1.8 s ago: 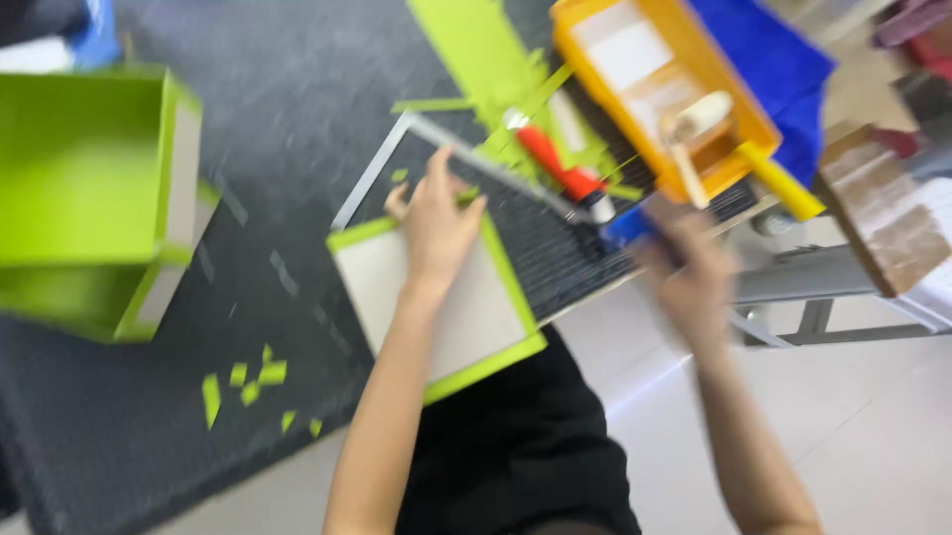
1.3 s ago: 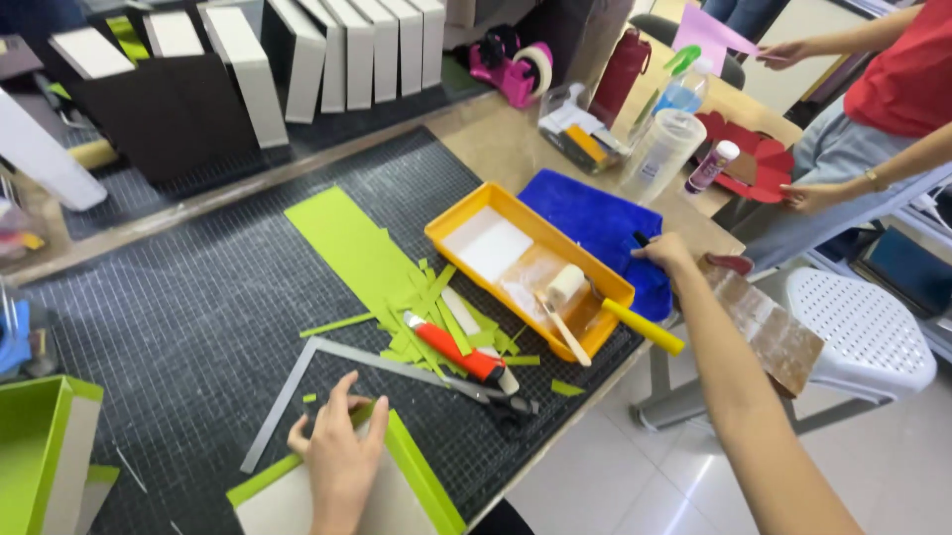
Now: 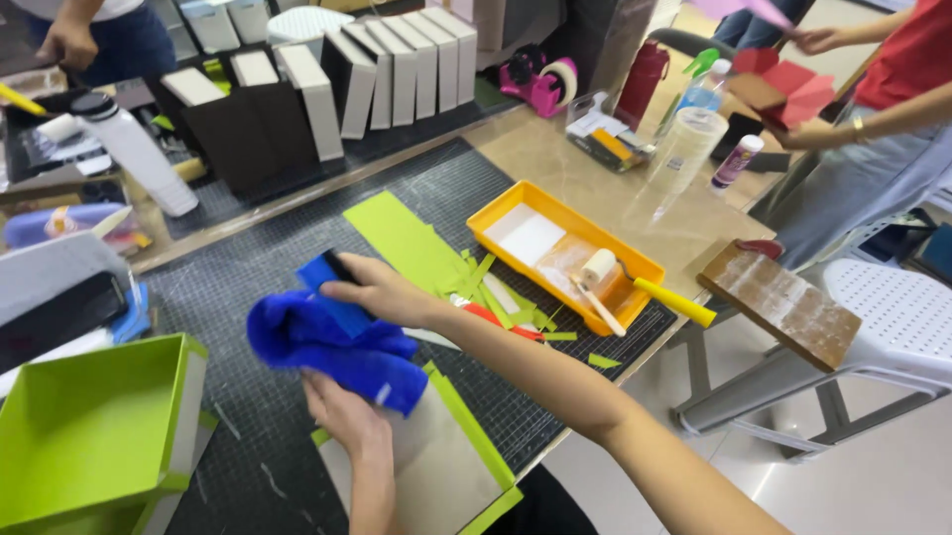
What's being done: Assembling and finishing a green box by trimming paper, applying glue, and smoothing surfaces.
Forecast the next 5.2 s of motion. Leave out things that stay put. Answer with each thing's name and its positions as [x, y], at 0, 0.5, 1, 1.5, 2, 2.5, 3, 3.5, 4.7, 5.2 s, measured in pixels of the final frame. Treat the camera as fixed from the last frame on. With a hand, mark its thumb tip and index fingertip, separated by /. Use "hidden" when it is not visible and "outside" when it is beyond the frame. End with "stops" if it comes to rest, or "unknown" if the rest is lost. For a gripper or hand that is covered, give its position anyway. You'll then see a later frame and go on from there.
grey cardboard box with green paper edges: [421, 461] [421, 461] [421, 461] [421, 461] [411, 469] [416, 470] [415, 471] [411, 472] [403, 476] [405, 477]
blue squeegee with black edge: [336, 290] [332, 343] [404, 341] [416, 386] [429, 366] [416, 376] [416, 381] [415, 386] [433, 409] [468, 469]
blue microfiber cloth: [335, 349] [322, 337] [335, 347] [341, 344] [317, 364] [326, 375] stops
left hand: [305, 370]/[311, 352] [331, 355]/[303, 333] [293, 377]/[288, 371] [316, 369]/[311, 362] [383, 354]/[388, 336] [378, 359]/[401, 337] [379, 358]/[400, 335] [380, 359]/[399, 336] [381, 363]/[404, 342] [392, 360]/[400, 330]
right hand: [320, 288]/[326, 286] [329, 328]/[340, 330] [420, 332]/[416, 330] [432, 369]/[417, 372] [442, 360]/[430, 354] [430, 367]/[419, 364] [410, 379]/[399, 381] [438, 369]/[418, 367] [450, 402]/[437, 392] [484, 451]/[470, 445]

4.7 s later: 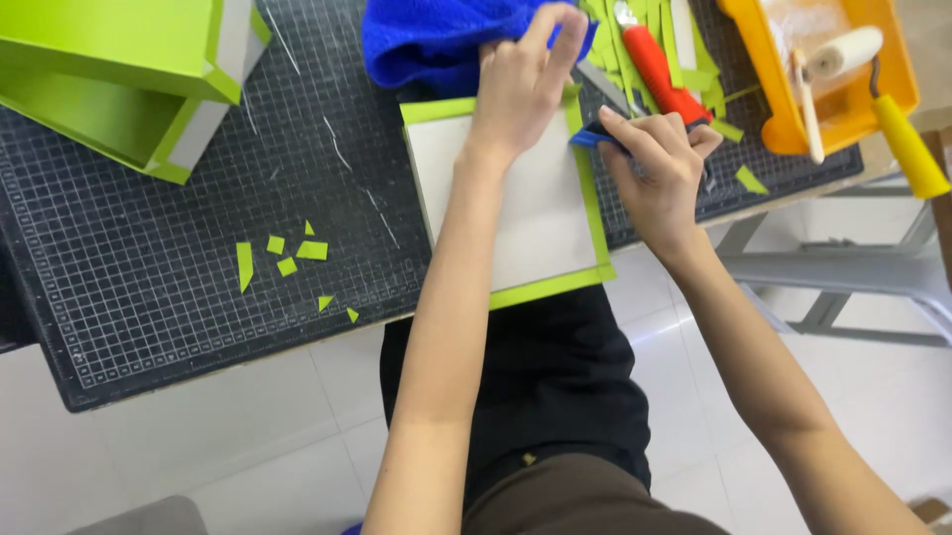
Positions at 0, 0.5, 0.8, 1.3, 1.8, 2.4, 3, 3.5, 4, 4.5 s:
grey cardboard box with green paper edges: [506, 201] [507, 203] [508, 201] [507, 198] [507, 195] [525, 201] [525, 201] [525, 201] [525, 201] [489, 205]
blue squeegee with black edge: [598, 138] [604, 227] [603, 238] [608, 240] [628, 255] [707, 144] [691, 65] [699, 132] stops
blue microfiber cloth: [454, 37] [454, 37] [454, 37] [454, 37] [454, 37] outside outside [697, 47] [762, 21] [650, 35]
left hand: [576, 30]/[588, 20] [581, 35]/outside [583, 42]/[555, 83] unknown
right hand: [600, 141]/[601, 118] [616, 215]/[611, 202] [616, 229]/[613, 220] [616, 245]/[616, 229] [625, 251]/[637, 226] [690, 142]/[718, 92] [672, 58]/outside outside outside outside

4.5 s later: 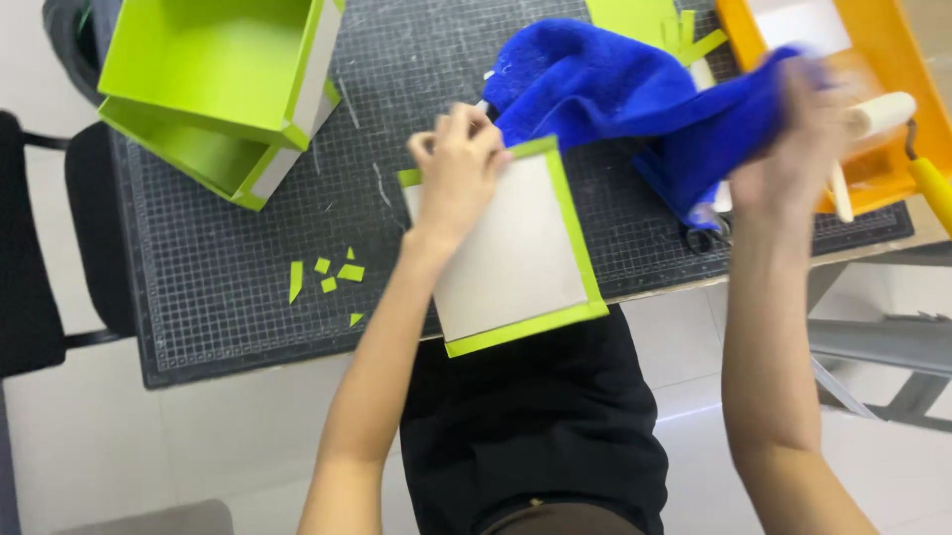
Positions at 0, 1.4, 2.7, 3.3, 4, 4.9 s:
grey cardboard box with green paper edges: [503, 245] [462, 223] [475, 222] [494, 205] [498, 196] [494, 197]
blue squeegee with black edge: [659, 178] [659, 178] [659, 178] [698, 165] [627, 210] [615, 201]
blue microfiber cloth: [654, 104] [578, 171] [521, 37] [518, 73] stops
left hand: [506, 159]/[498, 153] [465, 126]/[448, 114] [468, 121]/[463, 133] [506, 105]/[500, 122] stops
right hand: [780, 66]/[804, 57] [577, 281]/[546, 276] [663, 158]/[686, 147] [660, 185]/[660, 158] [603, 232]/[612, 228] [591, 227]/[610, 203]

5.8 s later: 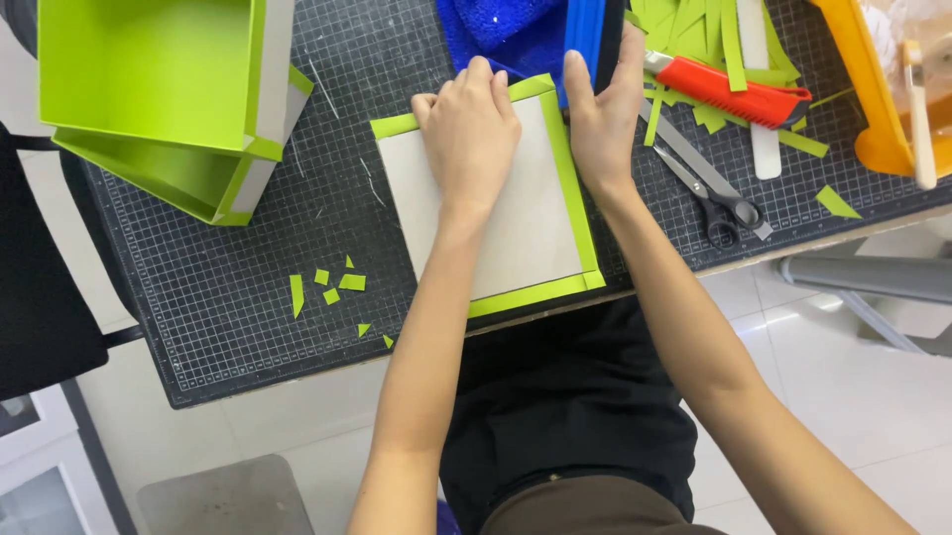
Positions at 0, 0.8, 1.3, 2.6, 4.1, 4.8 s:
grey cardboard box with green paper edges: [488, 199] [487, 200] [489, 206] [485, 202] [495, 212] [498, 219]
blue squeegee with black edge: [592, 37] [636, 75] [584, 110] [578, 151] [647, 239] [647, 239]
black-handled scissors: [711, 204] [711, 204] [711, 204] hidden [715, 263] [670, 281]
left hand: [499, 77]/[495, 92] [519, 101]/[546, 55] [506, 122]/[549, 64] [516, 137]/[543, 51] [582, 301]/[614, 285] [595, 285]/[586, 289]
right hand: [576, 51]/[597, 24] [626, 102]/[642, 36] [585, 106]/[583, 95] [582, 151]/[569, 138] [716, 288]/[727, 255] [699, 283]/[672, 272]

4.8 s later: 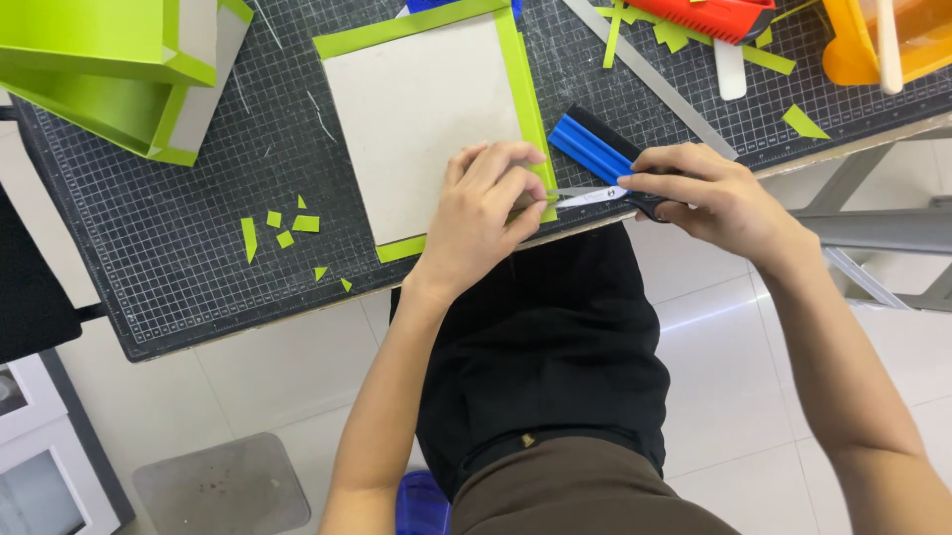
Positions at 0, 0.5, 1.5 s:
black-handled scissors: [622, 195] [609, 188] [671, 181]
left hand: [541, 198]/[532, 202] [541, 200]/[534, 202] [516, 214]/[519, 192]
right hand: [654, 199]/[624, 185] [655, 170]/[613, 179] [653, 227]/[678, 170]

